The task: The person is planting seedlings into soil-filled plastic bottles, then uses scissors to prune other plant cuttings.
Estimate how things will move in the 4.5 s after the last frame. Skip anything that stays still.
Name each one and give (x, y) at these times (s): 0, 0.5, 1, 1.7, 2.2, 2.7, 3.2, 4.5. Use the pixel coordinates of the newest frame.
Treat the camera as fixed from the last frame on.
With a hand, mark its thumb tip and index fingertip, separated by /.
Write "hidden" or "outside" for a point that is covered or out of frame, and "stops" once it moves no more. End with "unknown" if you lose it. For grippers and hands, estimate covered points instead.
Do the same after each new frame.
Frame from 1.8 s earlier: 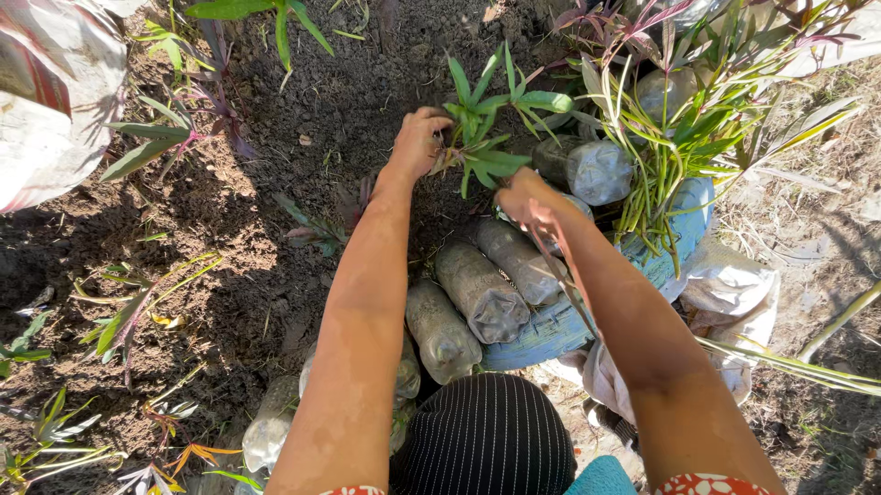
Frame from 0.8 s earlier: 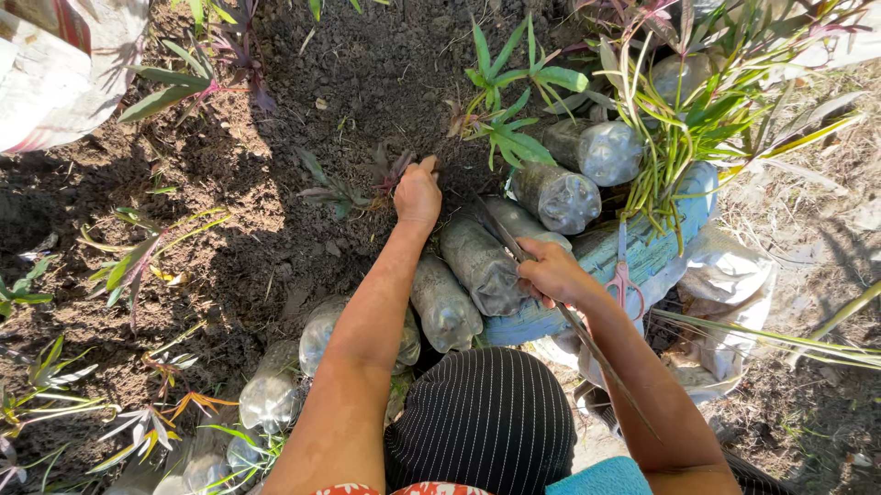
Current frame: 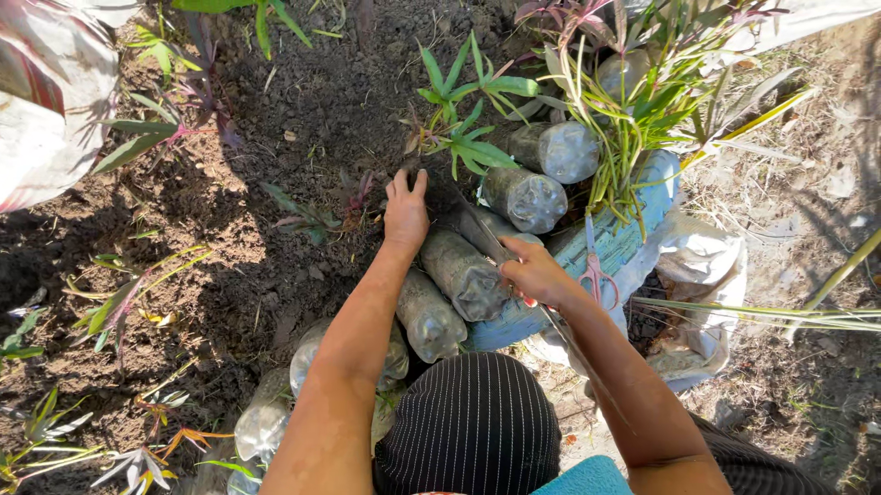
machete: (529, 281) (608, 261) outside outside outside (818, 149) (690, 119) hidden
small white sack of soil: (672, 305) (672, 305) (672, 305) (672, 305) (672, 305) (672, 305) (672, 305) (499, 259)
left hand: (416, 206)/(424, 171) (496, 211)/(493, 189) (571, 238)/(556, 213) (488, 332)/(462, 319) (562, 348)/(539, 336) (552, 369)/(544, 374) (512, 282)/(505, 274) (425, 189)/(426, 187)
right hand: (503, 268)/(489, 241) (608, 279)/(581, 238) outside outside outside (852, 161)/(816, 143) (668, 135)/(646, 132) (522, 177)/(527, 176)

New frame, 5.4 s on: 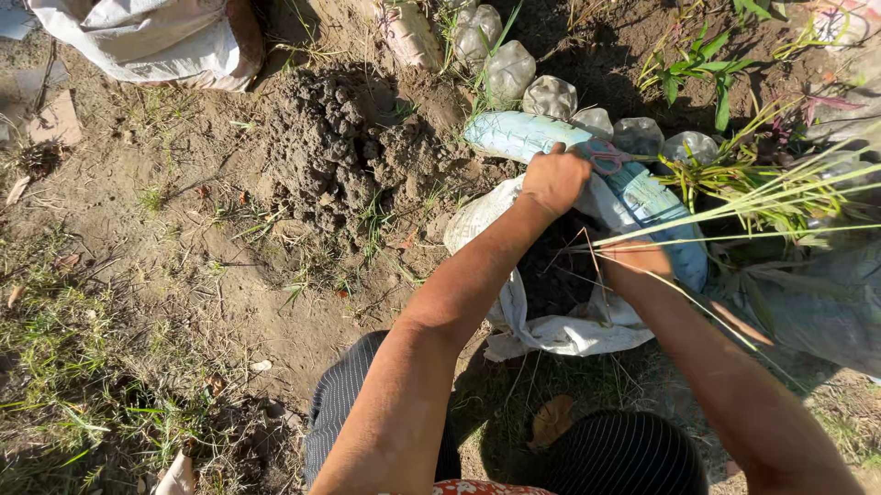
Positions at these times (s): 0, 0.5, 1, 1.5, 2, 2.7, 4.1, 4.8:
machete: (716, 311) (729, 310) (789, 323) (720, 290) (718, 254) (724, 246) (698, 330) (691, 355)
small white sack of soil: (557, 272) (563, 268) (623, 247) (602, 247) (570, 243) (567, 252) (572, 231) (519, 211)
lemongrass seedling: (613, 239) (613, 239) (613, 239) (619, 234) (574, 193) (579, 198) (572, 161) (572, 161)
left hand: (575, 176)/(577, 177) (565, 175)/(564, 177) (546, 181)/(555, 169) (575, 245)/(580, 238) (538, 211)/(531, 203) (541, 216)/(538, 208) (503, 193)/(504, 162) (421, 216)/(383, 184)
right hand: (603, 253)/(605, 259) (628, 274)/(629, 282) (656, 295)/(658, 306) (590, 314)/(584, 310) (615, 276)/(615, 275) (615, 274)/(619, 275) (703, 365)/(707, 375) (548, 225)/(572, 218)

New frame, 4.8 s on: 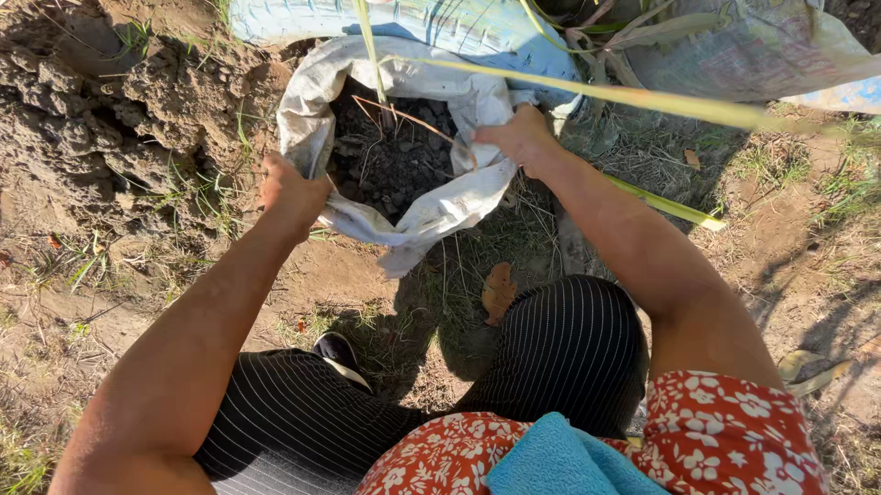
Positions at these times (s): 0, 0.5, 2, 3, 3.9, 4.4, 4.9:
small white sack of soil: (396, 148) (392, 143) (449, 159) (438, 193) (439, 244) stops
lemongrass seedling: (376, 71) (376, 71) (376, 71) (376, 71) (394, 168) (386, 170) (384, 173)
left hand: (328, 186)/(277, 168) (281, 149)/(281, 149) (372, 44)/(355, 65) (456, 273)/(452, 261) (426, 189)/(410, 146) (413, 182)/(409, 171) (410, 187)/(407, 175)
right hand: (468, 136)/(499, 114) (503, 145)/(504, 131) (503, 17)/(506, 13) (542, 223)/(542, 216) (437, 200)/(427, 184) (462, 193)/(461, 180) (429, 168)/(437, 150)

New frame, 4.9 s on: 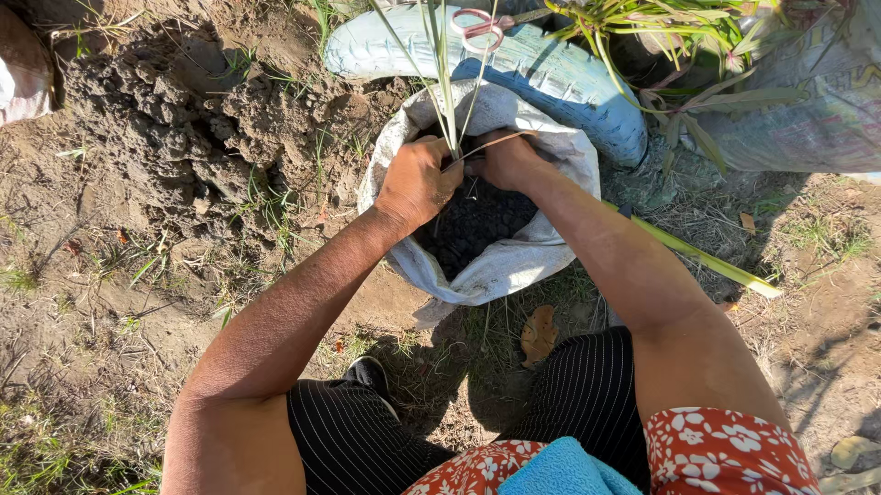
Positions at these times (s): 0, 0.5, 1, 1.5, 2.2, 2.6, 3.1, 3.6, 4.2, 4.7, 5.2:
lemongrass seedling: (452, 132) (469, 127) (476, 140) (466, 136) (443, 140) (486, 153) (506, 152) (500, 157) outside stops
pink-handled scissors: (491, 26) (491, 26) (491, 26) (491, 26) (491, 26) (491, 26) (491, 26) (491, 26) (491, 26) (491, 26) outside
left hand: (457, 170)/(455, 160) (464, 172)/(445, 170) (461, 176)/(451, 175) (457, 175)/(450, 166) (454, 167)/(444, 166) (497, 171)/(491, 169) (510, 172)/(504, 168) (509, 175)/(500, 171) (498, 227)/(475, 206) outside outside
right hand: (468, 168)/(478, 154) (457, 187)/(462, 175) (453, 170)/(459, 168) (453, 167)/(462, 168) (476, 163)/(493, 164) (533, 184)/(529, 167) (532, 202)/(540, 192) (516, 181)/(530, 176) (557, 186)/(567, 161) (624, 194)/(617, 200) (602, 166)/(592, 172)

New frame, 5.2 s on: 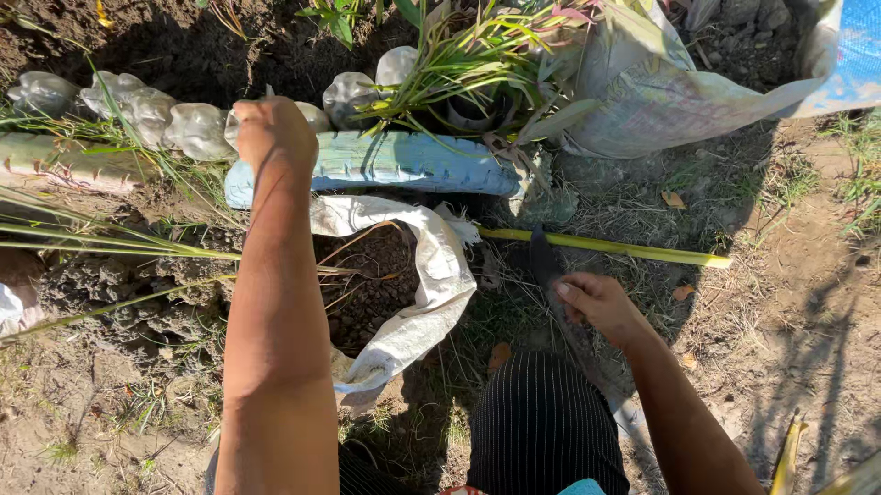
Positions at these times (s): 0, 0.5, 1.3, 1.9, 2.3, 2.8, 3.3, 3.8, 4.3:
pink-handled scissors: (270, 103) (581, 212) (631, 295) (631, 314) (731, 376) (722, 354) (699, 340) (610, 306) (584, 307)
bundle of leafy cuttings: (468, 58) (468, 58) (445, 62) (513, 84) (792, 210) (735, 251) (748, 289) stops
single leafy cutting: hidden hidden hidden hidden hidden hidden (627, 213) (595, 213) (586, 196)
left hand: (301, 127)/(271, 116) (583, 198)/(588, 194) (376, 110)/(353, 56) (377, 117)/(387, 91) (631, 232)/(629, 198) (602, 270)/(592, 255) (571, 253)/(581, 239) (557, 237)/(555, 234) (550, 241)/(545, 236)
right hand: (564, 280)/(560, 282) (604, 249)/(561, 249) (621, 320)/(614, 337) (619, 322)/(609, 328) (696, 369)/(697, 365) (685, 344)/(680, 339) (656, 337)/(650, 335) (568, 319)/(571, 324) (548, 322)/(555, 326)

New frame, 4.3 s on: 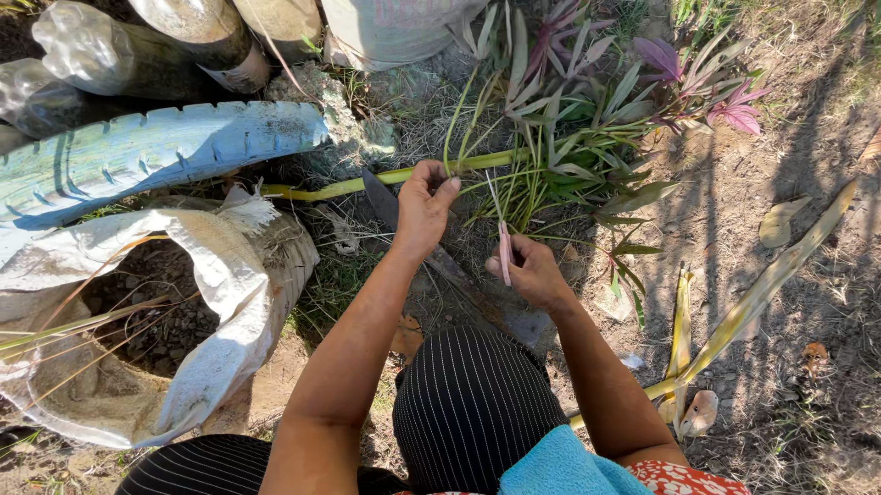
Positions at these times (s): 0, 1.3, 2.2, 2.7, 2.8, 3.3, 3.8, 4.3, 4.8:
pink-handled scissors: (502, 237) (480, 240) (635, 191) (486, 237) (490, 238) (476, 213) (477, 211) (502, 243) (482, 205)
single leafy cutting: (471, 121) (426, 160) (401, 124) (495, 155) (502, 164) (516, 173) (516, 173) (496, 161) (504, 167)
left hand: (457, 182)/(450, 179) (416, 220)/(411, 214) (401, 200)/(393, 198) (442, 213)/(442, 205) (442, 216)/(444, 207) (445, 213)/(447, 206) (444, 212)/(445, 206) (448, 218)/(446, 196) (451, 225)/(453, 206)
right hand: (488, 262)/(498, 261) (473, 269)/(481, 275) (614, 226)/(601, 224) (478, 273)/(497, 268) (482, 272)/(500, 265) (474, 243)/(480, 245) (472, 242)/(483, 251) (489, 280)/(505, 271) (469, 242)/(479, 244)

